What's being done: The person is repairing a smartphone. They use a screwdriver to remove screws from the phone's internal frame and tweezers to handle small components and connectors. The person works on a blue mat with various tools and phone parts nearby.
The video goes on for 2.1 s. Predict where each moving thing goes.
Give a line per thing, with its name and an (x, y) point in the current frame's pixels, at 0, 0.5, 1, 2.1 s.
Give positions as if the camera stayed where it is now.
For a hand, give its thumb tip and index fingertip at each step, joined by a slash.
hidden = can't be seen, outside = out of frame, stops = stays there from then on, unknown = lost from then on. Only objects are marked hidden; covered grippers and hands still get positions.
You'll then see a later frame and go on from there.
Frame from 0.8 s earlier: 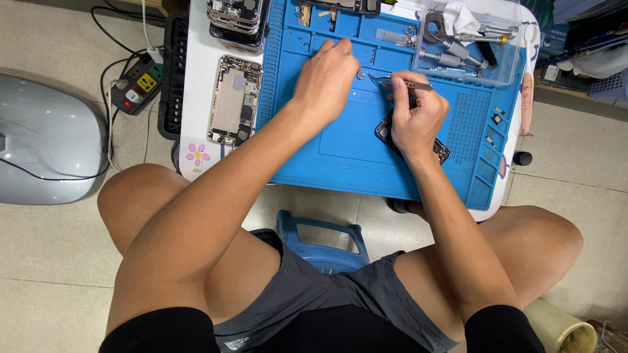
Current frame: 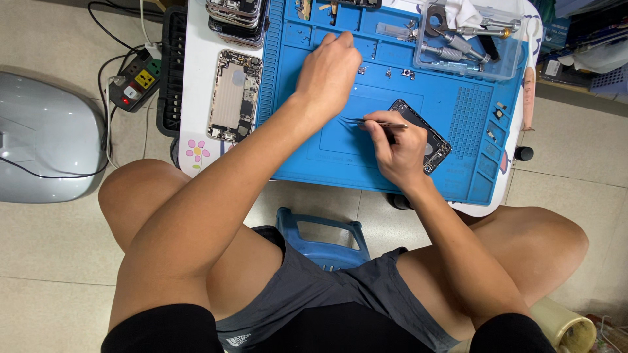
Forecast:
metal tweezers: (378, 123) (373, 121) (373, 122) (396, 82)
right hand: (371, 120)/(368, 118) (367, 119)/(363, 116) (367, 120)/(364, 118) (391, 78)/(385, 81)

